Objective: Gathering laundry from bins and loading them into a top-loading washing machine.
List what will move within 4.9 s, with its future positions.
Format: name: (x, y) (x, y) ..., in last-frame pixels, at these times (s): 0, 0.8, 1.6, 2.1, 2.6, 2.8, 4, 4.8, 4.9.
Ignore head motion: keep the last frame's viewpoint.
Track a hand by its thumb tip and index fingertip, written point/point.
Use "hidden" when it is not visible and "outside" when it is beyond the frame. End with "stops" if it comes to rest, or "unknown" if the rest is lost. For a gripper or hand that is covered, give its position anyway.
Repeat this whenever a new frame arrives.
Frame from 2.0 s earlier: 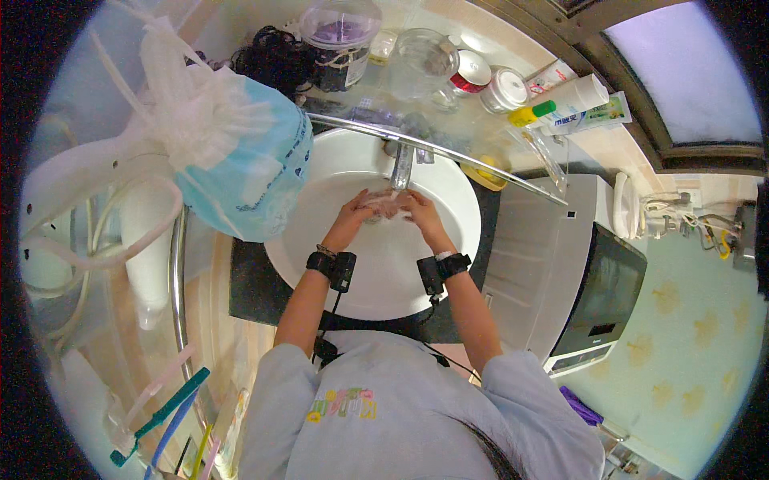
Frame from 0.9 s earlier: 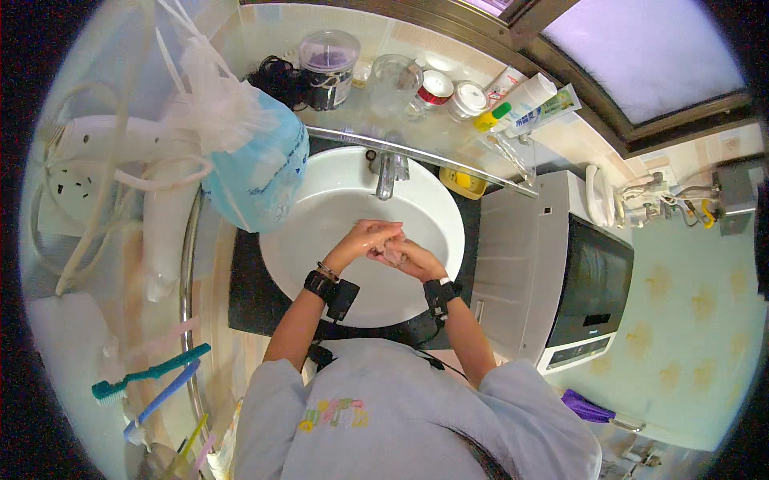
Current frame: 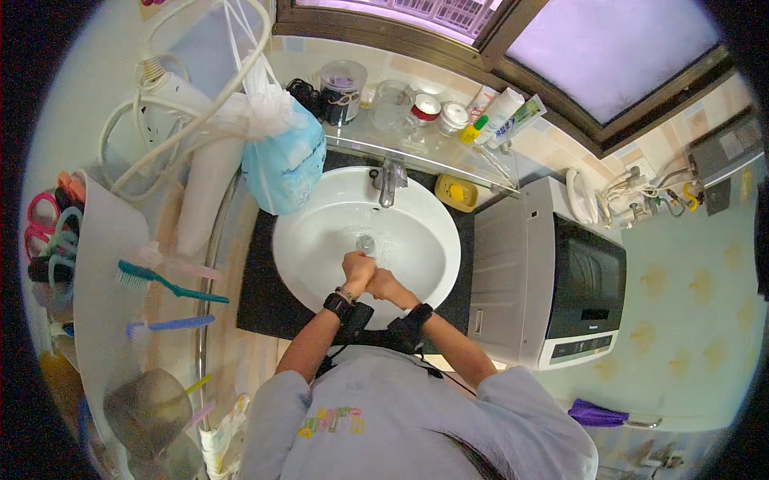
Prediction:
small pink cloth: (369, 275) (387, 283) (368, 282) (348, 290) (343, 296) (337, 306) (287, 300) stops
left hand: (368, 258)/(365, 262) (401, 268)/(408, 263) (378, 259)/(370, 266) (349, 269)/(342, 271) (341, 271)/(352, 280) (332, 278)/(345, 284) (464, 341)/(465, 338) (556, 352)/(570, 336) (558, 353)/(569, 335)
right hand: (355, 286)/(367, 284) (380, 281)/(379, 284) (353, 289)/(360, 290) (339, 299)/(344, 292) (347, 303)/(351, 275) (348, 306)/(344, 274) (485, 426)/(494, 421) (495, 441)/(502, 440) (520, 424)/(527, 421)

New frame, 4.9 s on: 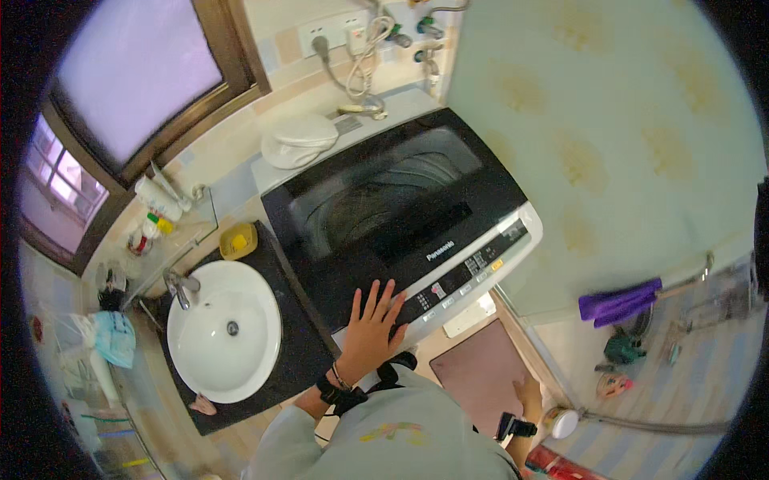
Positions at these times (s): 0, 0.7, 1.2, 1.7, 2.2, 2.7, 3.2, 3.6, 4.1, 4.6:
black folding washing machine lid: (387, 216) (387, 216) (387, 216) (388, 199) (342, 110) (335, 108) (344, 100) stops
left hand: (404, 322)/(402, 290) (411, 322)/(406, 289) (410, 320)/(402, 288) (393, 317)/(384, 297) (392, 304)/(375, 277) (385, 302)/(368, 280) (386, 305)/(375, 286) (431, 315)/(428, 277) (472, 315)/(479, 275) (518, 394)/(528, 380)
right hand: (515, 378)/(525, 367) (469, 245)/(452, 219) (459, 248)/(450, 230) (472, 216)/(463, 190) (404, 91)/(403, 80) (382, 71)/(373, 53) (595, 184)/(589, 166) (569, 339)/(571, 322) (566, 419)/(575, 410) (563, 461)/(571, 457)

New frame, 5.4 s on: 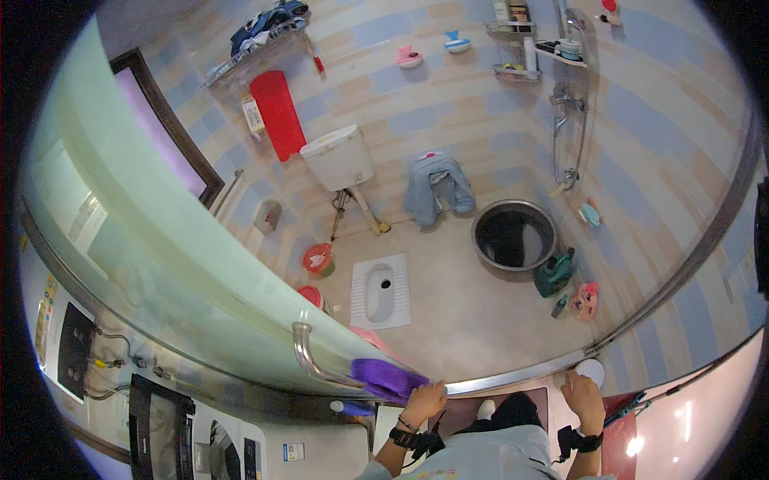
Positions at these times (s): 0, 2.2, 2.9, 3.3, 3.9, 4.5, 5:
left hand: (445, 393)/(441, 380) (385, 294)/(390, 300) (390, 279)/(391, 286) (411, 297)/(414, 304) (401, 273)/(402, 280) (410, 290)/(412, 297) (407, 277)/(407, 283)
right hand: (567, 386)/(572, 372) (510, 235)/(513, 238) (459, 191)/(457, 186) (452, 188)/(448, 174) (455, 183)/(453, 181) (457, 187)/(455, 184) (448, 173)/(444, 170)

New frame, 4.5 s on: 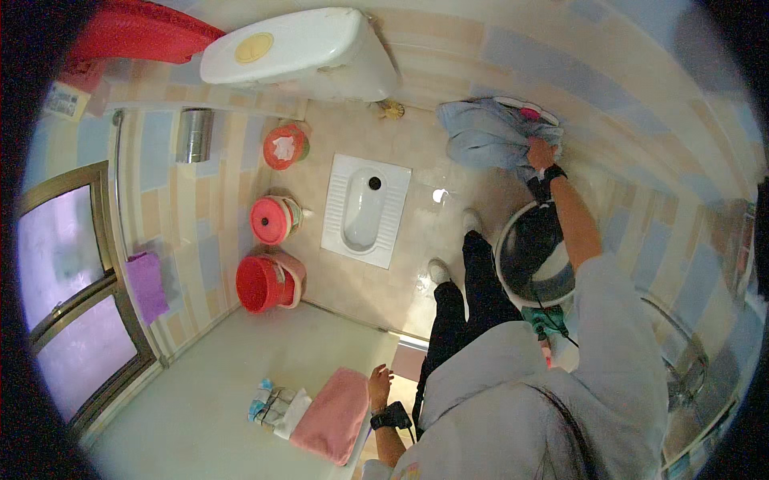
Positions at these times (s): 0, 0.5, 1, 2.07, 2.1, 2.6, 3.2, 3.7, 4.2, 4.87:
light blue jeans: (495, 136) (489, 146) (509, 187) (410, 267) (410, 269) (413, 298) (409, 342) (421, 396) (453, 428) (463, 464)
pale blue shirt: hidden (510, 143) (510, 143) (510, 143) (510, 143) (477, 122) (449, 193) (428, 264) (393, 428) outside
left hand: (385, 367)/(386, 362) (386, 353)/(386, 348) (389, 326)/(390, 320) (423, 300)/(425, 302) (418, 303)/(420, 307) (409, 337)/(418, 338) (412, 376)/(419, 368) (434, 406)/(438, 399) (464, 428)/(469, 422) (481, 461)/(484, 458)
right hand: (530, 147)/(532, 135) (532, 162)/(531, 147) (551, 224)/(548, 206) (472, 255)/(456, 246) (473, 237)/(457, 226) (497, 144)/(499, 128) (494, 142)/(499, 139) (430, 156)/(436, 152) (383, 380)/(382, 375) (388, 463)/(385, 461)

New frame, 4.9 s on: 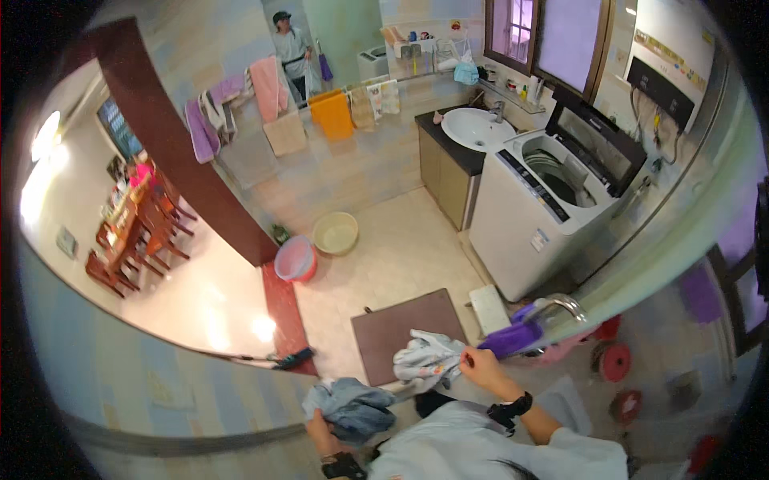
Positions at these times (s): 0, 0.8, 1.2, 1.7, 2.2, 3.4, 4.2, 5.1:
light blue jeans: (352, 409) (361, 273) (394, 238) (401, 216) (431, 190) (454, 158) (545, 134) (549, 186)
pale blue shirt: (429, 359) (469, 282) (474, 264) (504, 189) (584, 137) (531, 140) hidden hidden
left hand: (316, 404)/(322, 413) (341, 241)/(340, 254) (372, 215)/(370, 222) (396, 179)/(395, 186) (419, 159)/(415, 166) (452, 126)/(449, 131) (456, 127)/(461, 127) (463, 133)/(466, 136)
right hand: (462, 360)/(465, 356) (481, 286)/(483, 287) (489, 268)/(490, 267) (537, 177)/(539, 175) (624, 57)/(628, 51) (467, 152)/(475, 136) (565, 112)/(581, 115) (548, 177)/(555, 177)

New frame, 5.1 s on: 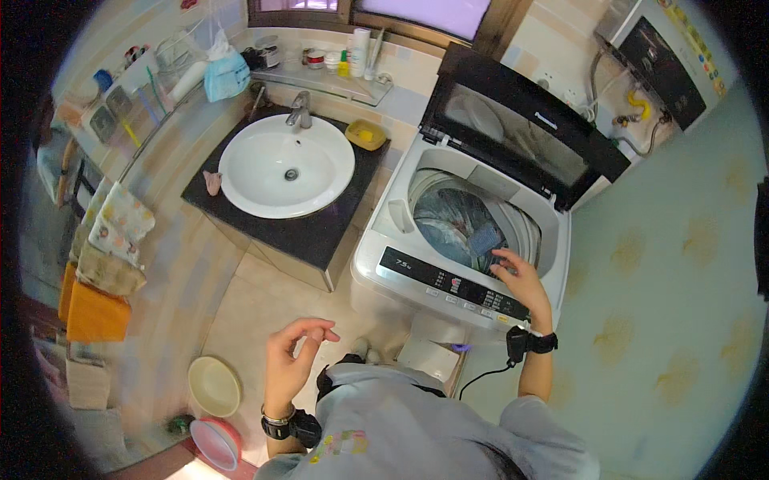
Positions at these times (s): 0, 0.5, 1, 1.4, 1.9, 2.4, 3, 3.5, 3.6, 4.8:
left hand: (320, 328)/(329, 324) (360, 338)/(358, 323) (442, 384)/(454, 368) (443, 477)/(455, 465) outside outside outside (500, 466)/(493, 465) (489, 463)/(480, 462) outside
right hand: (494, 267)/(497, 251) (471, 338)/(482, 319) (450, 451)/(461, 449) outside outside outside outside outside outside outside

